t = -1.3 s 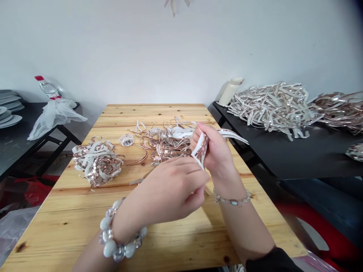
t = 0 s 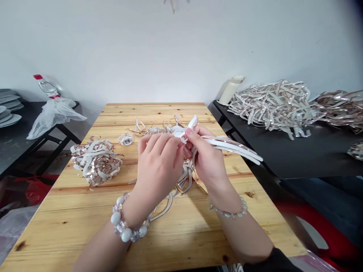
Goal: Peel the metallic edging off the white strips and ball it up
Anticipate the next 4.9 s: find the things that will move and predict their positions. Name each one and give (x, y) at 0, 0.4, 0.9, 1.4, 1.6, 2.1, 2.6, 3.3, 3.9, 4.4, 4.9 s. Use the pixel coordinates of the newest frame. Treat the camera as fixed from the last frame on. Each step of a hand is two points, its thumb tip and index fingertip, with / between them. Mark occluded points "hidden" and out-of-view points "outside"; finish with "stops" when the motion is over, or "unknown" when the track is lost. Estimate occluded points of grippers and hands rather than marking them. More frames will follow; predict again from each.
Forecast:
bundle of white strips: (222, 143) (223, 136) (229, 135) (231, 133) (231, 135) (228, 135) (221, 139) (227, 141) (226, 132) (220, 133) (209, 136)
white strip with metallic edging: (190, 127) (186, 136) (196, 136) (200, 135) (198, 136) (199, 136) (203, 135) (186, 124) (192, 132) (197, 113) (183, 119)
left hand: (180, 146)/(181, 148) (173, 138)/(171, 143) (179, 147)/(176, 147) (212, 180)/(178, 157) (185, 148)/(174, 147) (185, 148)/(181, 157) (189, 156)/(184, 164) (185, 149)/(186, 157) (187, 161)/(188, 168) (179, 157)/(184, 155) (173, 152)/(186, 144)
right hand: (186, 128)/(193, 146) (193, 125)/(198, 139) (205, 118)/(205, 131) (209, 115)/(207, 130) (206, 117)/(205, 133) (209, 113)/(209, 132) (211, 111)/(215, 126) (182, 133)/(182, 141) (192, 126)/(188, 131) (200, 121)/(200, 126) (190, 126)/(188, 131)

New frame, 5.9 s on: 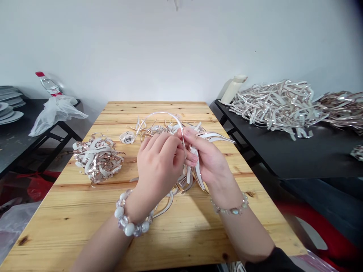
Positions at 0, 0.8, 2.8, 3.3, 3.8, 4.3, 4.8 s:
bundle of white strips: (201, 140) (199, 141) (235, 127) (222, 130) (247, 139) (222, 152) (209, 144)
white strip with metallic edging: (173, 116) (170, 116) (226, 118) (229, 118) (233, 118) (206, 133) (204, 133)
white strip with metallic edging: hidden hidden hidden (192, 129) (183, 121) (165, 108) (182, 102)
left hand: (174, 145)/(179, 153) (166, 141)/(172, 149) unknown
right hand: (182, 131)/(181, 139) (180, 131)/(180, 138) (202, 126)/(209, 111) (199, 124)/(202, 128) (203, 128)/(199, 117) (180, 142)/(174, 124) (185, 136)/(177, 121)

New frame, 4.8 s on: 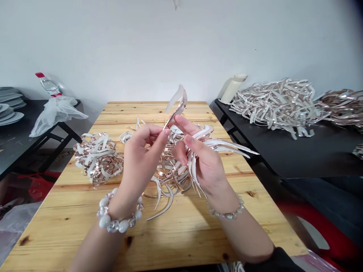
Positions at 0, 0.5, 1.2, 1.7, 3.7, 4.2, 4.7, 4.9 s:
bundle of white strips: (209, 144) (207, 143) (207, 143) (208, 143) hidden hidden (213, 158) (217, 141)
white strip with metallic edging: (181, 102) (196, 116) (195, 114) (198, 112) (243, 158) (239, 153) (211, 133) (200, 126)
left hand: (170, 132)/(169, 137) (182, 139)/(178, 145) (183, 138)/(182, 143) (182, 137)/(181, 140) (173, 139)/(172, 146) (173, 144)/(170, 150) (171, 138)/(172, 144) (171, 141)/(174, 131)
right hand: (184, 136)/(176, 120) (186, 131)/(190, 141) (189, 130)/(192, 143) (187, 128)/(193, 143) unknown

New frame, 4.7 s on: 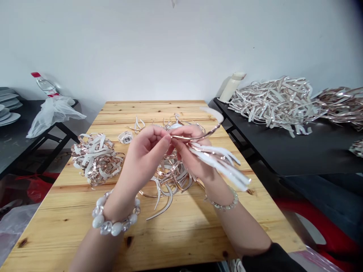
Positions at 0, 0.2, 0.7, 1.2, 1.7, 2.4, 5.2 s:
bundle of white strips: (211, 157) (214, 140) (209, 140) (216, 150) (225, 136) (226, 141) (214, 171)
white strip with metallic edging: (209, 132) (197, 125) (177, 124) (176, 131) (184, 134) (180, 129) (166, 129)
left hand: (168, 138)/(170, 143) (169, 141)/(171, 131) (168, 136)/(166, 145) (176, 142)/(179, 144) (159, 132)/(159, 140) (168, 134)/(168, 139) (170, 143)/(177, 147)
right hand: (170, 137)/(172, 135) (177, 131)/(176, 134) (171, 139)/(173, 152) (175, 135)/(175, 142) (218, 116)/(219, 125) (181, 133)/(183, 128) (170, 146)/(171, 149)

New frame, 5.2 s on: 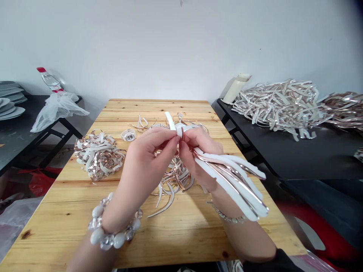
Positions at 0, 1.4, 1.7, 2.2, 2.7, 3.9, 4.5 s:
bundle of white strips: (221, 171) (210, 186) (219, 178) (225, 180) (226, 168) (219, 155) (224, 142)
white strip with metallic edging: (174, 127) (187, 130) (186, 124) (183, 127) (180, 128) (176, 137) (180, 136)
left hand: (177, 140)/(185, 145) (172, 135)/(178, 141) (177, 136)/(180, 129) (172, 138)/(177, 142) (181, 140)/(181, 146) (174, 126)/(181, 137) (187, 132)/(199, 134)
right hand: (177, 144)/(178, 147) (177, 144)/(173, 147) (179, 139)/(180, 150) (181, 144)/(184, 154) (184, 136)/(181, 139) (185, 136)/(185, 146) (204, 131)/(204, 142)

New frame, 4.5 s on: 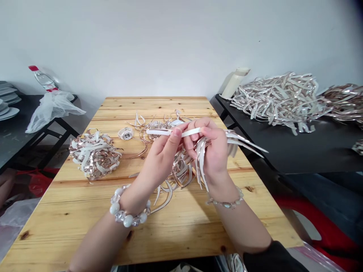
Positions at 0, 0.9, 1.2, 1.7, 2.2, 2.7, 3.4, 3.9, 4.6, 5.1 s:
bundle of white strips: (218, 138) (221, 155) (224, 161) (245, 172) (226, 157) (236, 141) (217, 150) (222, 141) (232, 143) (202, 136)
white strip with metallic edging: (175, 133) (188, 131) (192, 138) (198, 139) (151, 136) (164, 127) (173, 130) (169, 131) (167, 129) (169, 141)
left hand: (181, 129)/(195, 131) (179, 126)/(199, 122) (182, 130)/(197, 134) (160, 119)/(176, 126) (175, 132)/(195, 126) (178, 132)/(190, 134) (152, 120)/(171, 123) (178, 133)/(189, 130) (160, 125)/(175, 121) (181, 142)/(200, 150)
right hand: (199, 127)/(199, 139) (231, 119)/(227, 134) (237, 130)/(235, 140) (301, 135)/(275, 149) (179, 140)/(178, 139) (184, 134)/(185, 146) (219, 118)/(216, 137) (215, 117)/(216, 136) (229, 111)/(233, 131) (180, 129)/(184, 143)

